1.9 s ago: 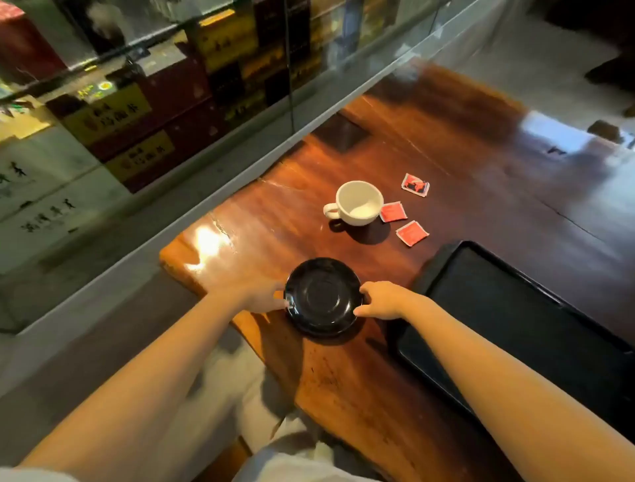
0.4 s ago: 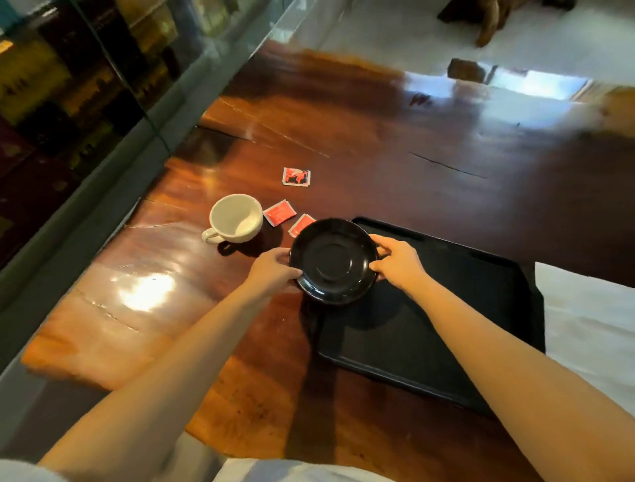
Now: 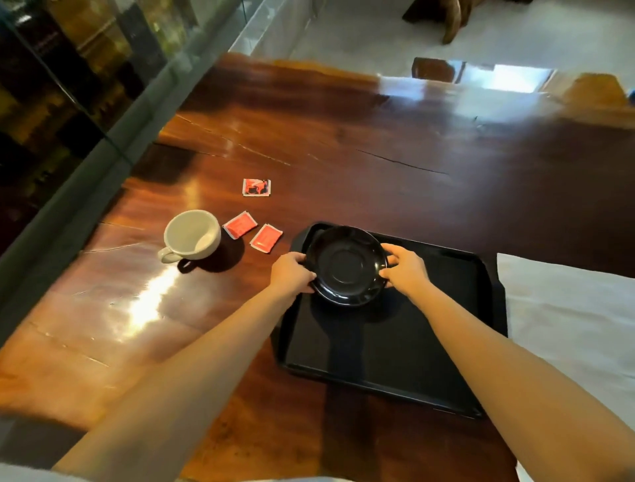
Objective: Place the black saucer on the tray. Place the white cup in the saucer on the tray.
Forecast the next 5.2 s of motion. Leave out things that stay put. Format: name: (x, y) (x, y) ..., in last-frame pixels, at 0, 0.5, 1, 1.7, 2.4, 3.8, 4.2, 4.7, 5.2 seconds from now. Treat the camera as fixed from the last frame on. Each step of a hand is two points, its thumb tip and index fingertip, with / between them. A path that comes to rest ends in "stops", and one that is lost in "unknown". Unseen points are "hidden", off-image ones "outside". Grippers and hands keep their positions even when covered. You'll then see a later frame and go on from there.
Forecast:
black saucer: (346, 265) (406, 277) (433, 287) stops
white cup: (192, 236) (192, 236) (192, 236) (192, 236) (192, 236) (192, 232) (197, 227) (252, 212) (389, 246)
left hand: (313, 279)/(313, 264) (373, 285)/(371, 270) (400, 291)/(397, 276) (400, 282)/(393, 266) (318, 270)/(313, 256) (173, 257)/(176, 235) (176, 255)/(181, 230) (226, 240)/(232, 211) (352, 260)/(363, 233)
right hand: (383, 273)/(382, 243) (443, 289)/(445, 261) (470, 300)/(472, 273) (469, 294)/(475, 273) (375, 272)/(383, 248) (209, 256)/(208, 227) (209, 251)/(211, 220) (251, 244)/(266, 195) (381, 284)/(417, 233)

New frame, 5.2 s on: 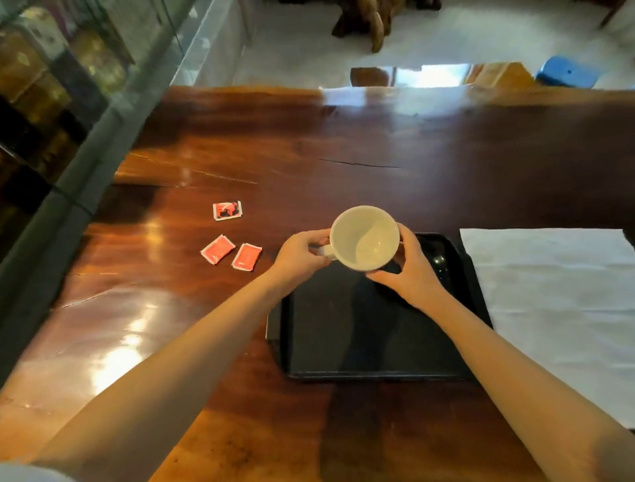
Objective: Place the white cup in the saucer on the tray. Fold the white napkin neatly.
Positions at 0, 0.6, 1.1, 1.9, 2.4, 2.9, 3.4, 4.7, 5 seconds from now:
white cup: (364, 238) (422, 251) (420, 257) stops
white cloth napkin: (564, 313) (564, 313) (564, 313) (564, 313) (564, 313) (564, 313) (564, 313) (588, 309) (582, 307)
left hand: (334, 258)/(338, 232) (385, 256)/(396, 240) (384, 260)/(398, 246) (385, 261)/(396, 250) (380, 264)/(384, 248) (401, 281)/(404, 279) (501, 298)/(498, 292) (563, 273)/(572, 255) (574, 329)/(551, 301)
right hand: (364, 274)/(386, 222) (419, 279)/(438, 243) (415, 284)/(434, 253) (417, 284)/(435, 253) (424, 287)/(441, 259) (462, 300)/(478, 280) (540, 315)/(544, 299) (616, 380)/(627, 357) (630, 334)/(631, 311)

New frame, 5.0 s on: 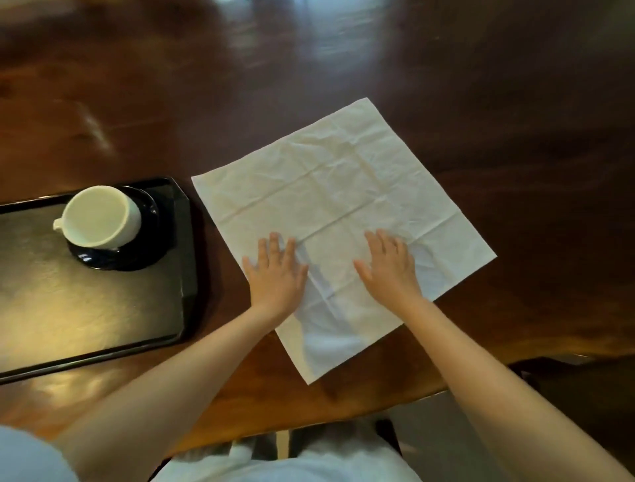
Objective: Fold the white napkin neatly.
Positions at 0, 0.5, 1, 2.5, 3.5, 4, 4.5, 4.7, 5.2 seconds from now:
white cloth napkin: (339, 232) (337, 223) (336, 223) (324, 184) (328, 197) (328, 196) stops
left hand: (305, 262)/(290, 233) (280, 236)/(280, 203) (252, 315)/(266, 297) (224, 138)/(228, 139) (236, 141)/(237, 136) (240, 137)/(236, 140) (238, 128)/(235, 138) (239, 127)/(233, 142) (302, 166)/(301, 151)
right hand: (357, 257)/(372, 228) (346, 315)/(364, 267) (396, 331)/(388, 313) (420, 129)/(421, 137) (420, 146)/(432, 141) (422, 145)/(426, 145) (428, 150)/(432, 143) (429, 146)/(432, 143) (353, 139)/(356, 126)

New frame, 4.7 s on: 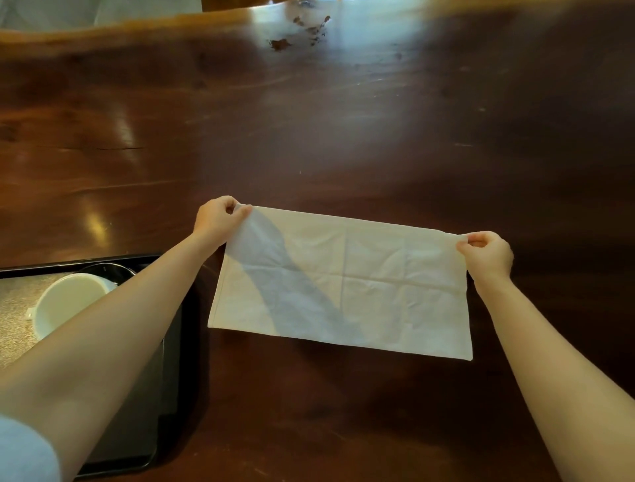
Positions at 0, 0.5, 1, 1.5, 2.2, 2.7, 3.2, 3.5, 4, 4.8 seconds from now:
white cloth napkin: (344, 280) (343, 280) (341, 276) (340, 277) (344, 277) (341, 272) (343, 263) (345, 254) stops
left hand: (249, 202)/(241, 215) (315, 253)/(316, 232) (274, 236)/(265, 210) (332, 294)/(324, 262) (239, 310)/(270, 289) (222, 290)/(221, 299) (224, 237)/(234, 244) (230, 217)/(234, 228) (232, 223)/(221, 223) (276, 238)/(254, 212)
right hand: (465, 241)/(467, 236) (377, 229)/(381, 211) (421, 261)/(436, 237) (417, 261)/(433, 235) (379, 351)/(386, 306) (445, 320)/(436, 316) (473, 251)/(470, 255) (464, 223)/(459, 232) (455, 231)/(466, 228) (410, 244)/(420, 220)

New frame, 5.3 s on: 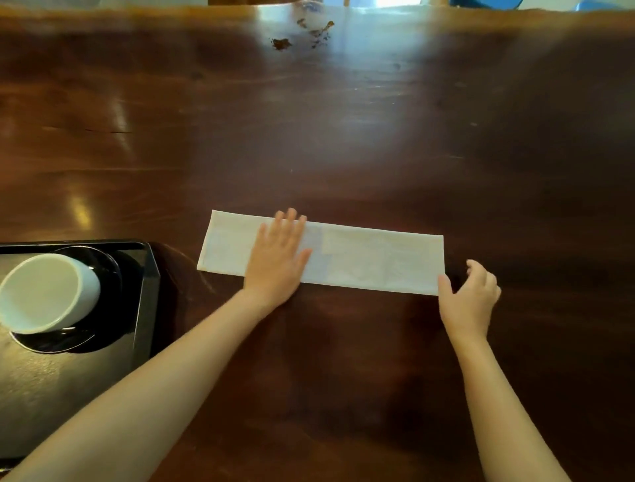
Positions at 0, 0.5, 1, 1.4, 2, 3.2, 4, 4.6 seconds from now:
white cloth napkin: (325, 254) (326, 253) (303, 250) (298, 250) (296, 252) (310, 262) (328, 265) (308, 281)
left hand: (307, 245)/(298, 213) (343, 262)/(341, 231) (321, 258)/(316, 227) (317, 255)/(314, 229) (330, 265)/(327, 235) (263, 236)/(257, 238) (319, 274)/(314, 245) (300, 287)/(288, 257)
right hand: (445, 275)/(470, 262) (423, 260)/(426, 254) (359, 261)/(363, 228) (324, 271)/(341, 240) (343, 256)/(345, 222) (336, 274)/(348, 239) (337, 275)/(349, 240) (314, 279)/(304, 248)

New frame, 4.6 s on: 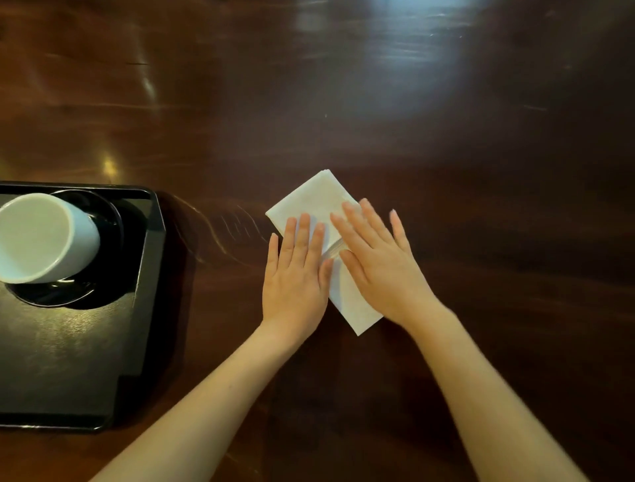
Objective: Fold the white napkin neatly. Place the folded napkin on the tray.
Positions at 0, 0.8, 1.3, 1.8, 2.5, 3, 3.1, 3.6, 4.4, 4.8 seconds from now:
white cloth napkin: (339, 250) (334, 251) (332, 252) (324, 225) (319, 207) (320, 210) (321, 211) (321, 211) (342, 145) (273, 87)
left hand: (329, 257)/(316, 219) (315, 269)/(319, 232) (313, 269)/(319, 234) (299, 249)/(321, 225) (292, 198)/(277, 180) (294, 206)/(281, 181) (296, 203)/(284, 175) (310, 205)/(307, 171) (312, 109)/(323, 118) (208, 57)/(240, 69)
right hand: (348, 248)/(338, 210) (371, 317)/(349, 265) (359, 312)/(351, 286) (353, 253)/(350, 244) (347, 187)/(352, 167) (351, 197)/(358, 174) (353, 202)/(358, 167) (326, 202)/(337, 161) (364, 134)/(359, 149) (314, 29)/(301, 70)

